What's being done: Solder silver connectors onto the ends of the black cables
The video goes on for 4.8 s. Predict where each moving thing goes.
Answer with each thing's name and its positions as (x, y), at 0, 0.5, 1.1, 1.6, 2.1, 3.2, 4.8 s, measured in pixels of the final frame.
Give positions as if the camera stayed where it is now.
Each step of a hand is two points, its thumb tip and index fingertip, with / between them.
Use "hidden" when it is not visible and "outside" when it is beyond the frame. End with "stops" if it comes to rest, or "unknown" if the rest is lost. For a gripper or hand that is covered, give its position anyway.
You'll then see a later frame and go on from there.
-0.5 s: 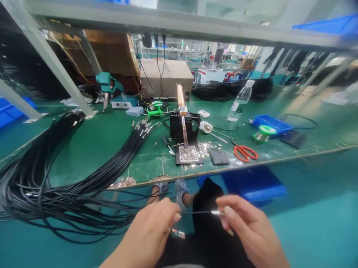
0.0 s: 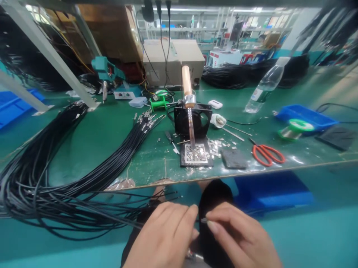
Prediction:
bunch of black cables with silver connectors: (199, 220) (198, 221) (199, 219) (200, 217) (200, 218) (191, 219) (200, 217)
left hand: (189, 228)/(198, 212) (193, 225)/(198, 224) (198, 223)/(192, 240) (196, 220)/(191, 236) (195, 219)/(184, 239) (188, 219)/(193, 222) (193, 219)/(194, 227)
right hand: (212, 222)/(208, 223) (207, 212)/(205, 222) (205, 210)/(209, 230) (204, 210)/(207, 227) (209, 199)/(216, 219) (198, 216)/(198, 232) (209, 206)/(218, 227)

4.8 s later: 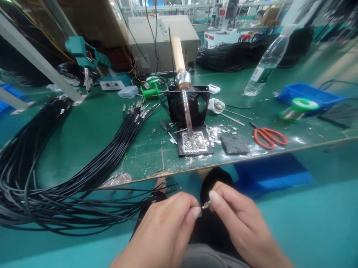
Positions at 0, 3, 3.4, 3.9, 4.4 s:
bunch of black cables with silver connectors: (201, 208) (198, 208) (191, 207) (196, 203) (200, 203)
left hand: (194, 210)/(195, 217) (198, 235)/(176, 240) (191, 223)/(179, 228) (201, 209)/(193, 226) (201, 205)/(196, 225)
right hand: (211, 195)/(220, 216) (229, 203)/(217, 190) (204, 218)/(195, 187) (220, 203)/(213, 190) (221, 191)/(227, 220)

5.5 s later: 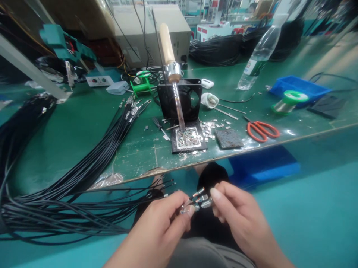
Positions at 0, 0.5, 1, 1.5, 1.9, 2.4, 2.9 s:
bunch of black cables with silver connectors: (195, 202) (192, 203) (192, 204) (192, 205) (192, 205) (190, 205) (186, 206)
left hand: (195, 204)/(186, 227) (194, 205)/(190, 215) (195, 206)/(188, 224) (194, 208)/(188, 226) (194, 208)/(188, 226) (194, 208)/(187, 228) (192, 207)/(184, 228)
right hand: (212, 189)/(218, 212) (205, 196)/(206, 209) (205, 193)/(214, 213) (205, 192)/(213, 212) (205, 191)/(212, 211) (202, 190)/(210, 210) (196, 188)/(206, 208)

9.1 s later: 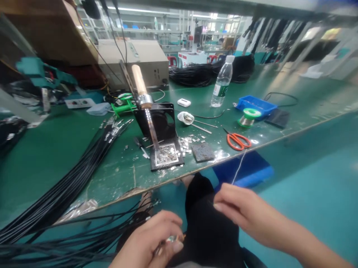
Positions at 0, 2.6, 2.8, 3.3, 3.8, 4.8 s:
bunch of black cables with silver connectors: (169, 240) (164, 241) (164, 245) (162, 225) (159, 229) (160, 180)
thin silver solder wire: (235, 175) (187, 222) (186, 218) (181, 206) (176, 193) (172, 176)
left hand: (181, 238)/(180, 248) (174, 240)/(179, 251) (173, 240)/(178, 254) (179, 229)/(173, 244) (156, 219)/(168, 199) (165, 175)/(167, 188)
right hand: (217, 202)/(220, 212) (217, 223)/(206, 201) (178, 243)/(163, 213) (176, 227)/(167, 227) (176, 186)/(180, 198) (176, 175)/(176, 179)

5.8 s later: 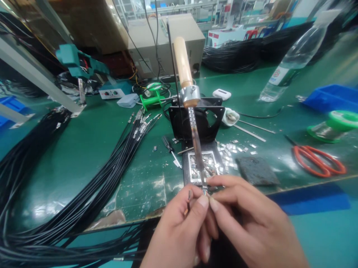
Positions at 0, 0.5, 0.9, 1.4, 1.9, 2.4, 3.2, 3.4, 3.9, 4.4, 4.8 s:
left hand: (207, 193)/(208, 213) (207, 193)/(208, 213) (209, 191)/(207, 211) (206, 189)/(205, 211) (204, 189)/(205, 210) (205, 188)/(206, 210) (206, 188)/(207, 212) (206, 190)/(207, 213) (206, 187)/(208, 209) (206, 190)/(206, 214) (204, 187)/(201, 205)
right hand: (217, 202)/(213, 214) (218, 198)/(213, 209) (215, 194)/(211, 206) (214, 191)/(211, 204) (215, 194)/(211, 204) (215, 191)/(211, 203) (215, 191)/(211, 202) (216, 191)/(212, 202) (215, 192)/(211, 201) (217, 194)/(213, 205) (218, 192)/(217, 203)

